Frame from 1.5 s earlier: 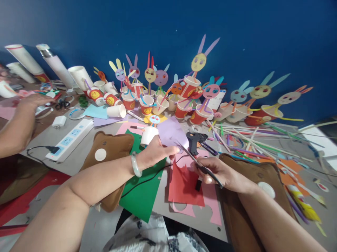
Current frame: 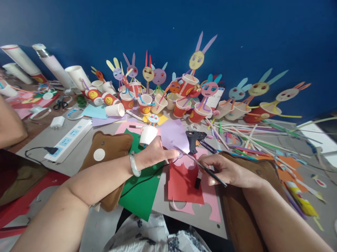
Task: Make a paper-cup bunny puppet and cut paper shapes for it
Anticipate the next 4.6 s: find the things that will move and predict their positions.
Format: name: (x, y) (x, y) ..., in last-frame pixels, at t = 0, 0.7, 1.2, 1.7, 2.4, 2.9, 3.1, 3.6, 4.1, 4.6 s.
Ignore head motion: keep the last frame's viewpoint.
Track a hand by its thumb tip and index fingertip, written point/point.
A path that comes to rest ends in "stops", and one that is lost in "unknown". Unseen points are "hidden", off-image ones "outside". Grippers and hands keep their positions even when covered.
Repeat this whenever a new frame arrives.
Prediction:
black-handled scissors: (203, 167) (219, 144) (201, 154) (204, 155) (213, 149) (204, 156) (202, 161) (206, 165) (204, 167) (202, 167)
light purple paper sheet: (175, 136) (181, 146) (184, 152) (186, 149) (195, 142) (183, 141) (180, 136) (184, 128) (191, 135) (194, 138)
left hand: (181, 154)/(175, 155) (187, 161)/(185, 161) (187, 168)/(190, 169) (191, 168)/(181, 169) (192, 158)/(184, 162) (184, 144)/(175, 145) (181, 140)/(171, 141) (178, 141)/(169, 142) (182, 149)/(173, 147) (183, 151)/(173, 151)
right hand: (206, 182)/(212, 175) (203, 160)/(206, 154) (187, 168)/(197, 162) (187, 164)/(196, 158) (192, 157)/(197, 153) (197, 167)/(206, 166) (197, 175)/(208, 172) (200, 177)/(210, 175) (200, 180)/(208, 178) (204, 180)/(207, 179)

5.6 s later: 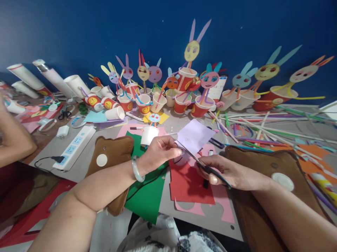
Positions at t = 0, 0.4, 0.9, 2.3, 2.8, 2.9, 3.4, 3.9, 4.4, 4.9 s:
black-handled scissors: (202, 165) (203, 165) (205, 166) (212, 169) (214, 170) (214, 171) (214, 171) (213, 169) (198, 154) (190, 156)
light purple paper sheet: (195, 137) (195, 137) (196, 138) (199, 148) (198, 151) (198, 151) (192, 159) (196, 157) (193, 166) (196, 173)
small purple paper circle with drawn eye: hidden hidden hidden hidden hidden hidden hidden (187, 161) (188, 166) (190, 171)
left hand: (185, 151)/(173, 151) (185, 151)/(174, 151) (185, 153)/(175, 152) (189, 162)/(182, 159) (190, 165)/(181, 161) (190, 165)/(181, 161) (189, 168)/(180, 166) (188, 166)/(180, 164) (190, 165)/(184, 162) (192, 172)/(186, 171)
right hand: (208, 179)/(212, 178) (209, 178)/(213, 178) (209, 179)/(216, 178) (221, 186)/(226, 176) (219, 185)/(227, 179) (221, 185)/(227, 179) (221, 190)/(227, 183) (216, 185)/(227, 178) (200, 159)/(209, 157) (197, 159)/(198, 157)

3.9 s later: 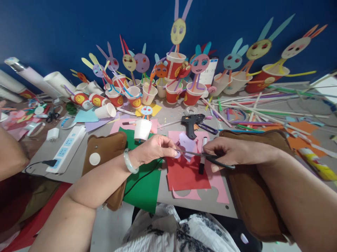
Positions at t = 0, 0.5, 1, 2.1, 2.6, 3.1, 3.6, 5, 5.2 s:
black-handled scissors: (205, 155) (191, 142) (184, 145) (227, 117) (229, 120) (228, 123) stops
light purple paper sheet: (187, 146) (188, 154) (192, 162) (259, 112) (266, 116) (274, 122) stops
small purple paper circle with drawn eye: (180, 150) (182, 155) (184, 160) (182, 150) (183, 153) (184, 152) (192, 146) (200, 154) hidden
small plain purple paper circle: hidden hidden hidden hidden hidden hidden (184, 150) (183, 157) (184, 159)
left hand: (181, 155)/(173, 154) (183, 153)/(178, 151) (186, 160)/(180, 160) (188, 149)/(180, 151) (189, 152)/(181, 151) (189, 152)/(179, 151) (187, 149)/(180, 151) (191, 161)/(179, 156) (190, 163)/(179, 159)
right hand: (209, 170)/(220, 163) (193, 147)/(202, 144) (192, 148)/(191, 145) (227, 122)/(237, 123) (233, 123)/(237, 119) (201, 143)/(202, 140) (195, 142)/(195, 149) (202, 151)/(205, 156) unknown

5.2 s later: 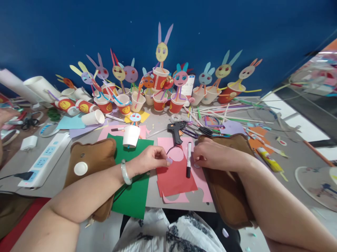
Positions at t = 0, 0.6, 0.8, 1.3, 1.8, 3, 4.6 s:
black-handled scissors: (203, 129) (203, 129) (203, 129) (203, 129) (203, 129) hidden (183, 146)
small plain purple paper circle: (170, 161) (171, 160) (170, 159) (171, 159) (170, 160) (166, 151) (166, 148)
left hand: (175, 164)/(166, 161) (174, 158)/(168, 160) (174, 157)/(169, 161) (175, 161)/(168, 161) (173, 163)/(165, 161) (172, 151)/(164, 152) (170, 148)/(163, 149)

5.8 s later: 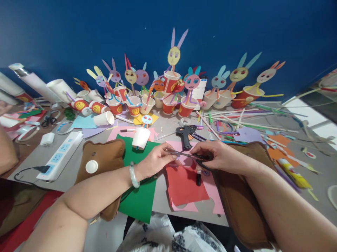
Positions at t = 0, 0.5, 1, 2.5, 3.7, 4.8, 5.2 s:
black-handled scissors: (194, 156) (190, 155) (185, 154) (188, 156) (184, 156) stops
small plain purple paper circle: (175, 153) (177, 156) (181, 159) (168, 149) stops
left hand: (181, 154)/(175, 154) (180, 153)/(173, 154) (184, 158)/(178, 158) (172, 144)/(167, 147) stops

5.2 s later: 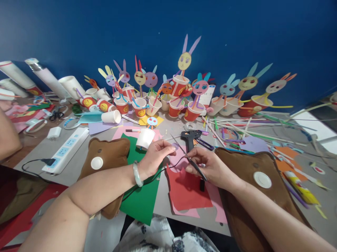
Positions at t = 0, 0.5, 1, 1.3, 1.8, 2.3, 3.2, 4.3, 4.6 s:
black-handled scissors: (190, 160) (201, 149) (223, 139) (225, 142) (227, 142) (226, 146) (223, 147) stops
small plain purple paper circle: (173, 153) (173, 152) (189, 183) (189, 183) (189, 183) (189, 183) (189, 183) (185, 179) (183, 178)
white marker with black end: (202, 184) (202, 184) (202, 184) (202, 184) (202, 184) (202, 184) (205, 173) (195, 177) (196, 182)
left hand: (177, 147)/(172, 150) (176, 146)/(171, 150) (185, 175)/(179, 178) (181, 179)/(175, 181) (181, 179)/(174, 180) (180, 184)/(176, 188) (183, 199)/(180, 190) (187, 193)/(182, 183) (186, 189)/(183, 183)
right hand: (183, 169)/(187, 161) (192, 154)/(198, 146) (228, 145)/(228, 136) (230, 146)/(230, 140) (231, 147)/(231, 141) (234, 148)/(233, 146) (201, 164)/(206, 166) (192, 183)/(185, 180) (197, 188)/(184, 181)

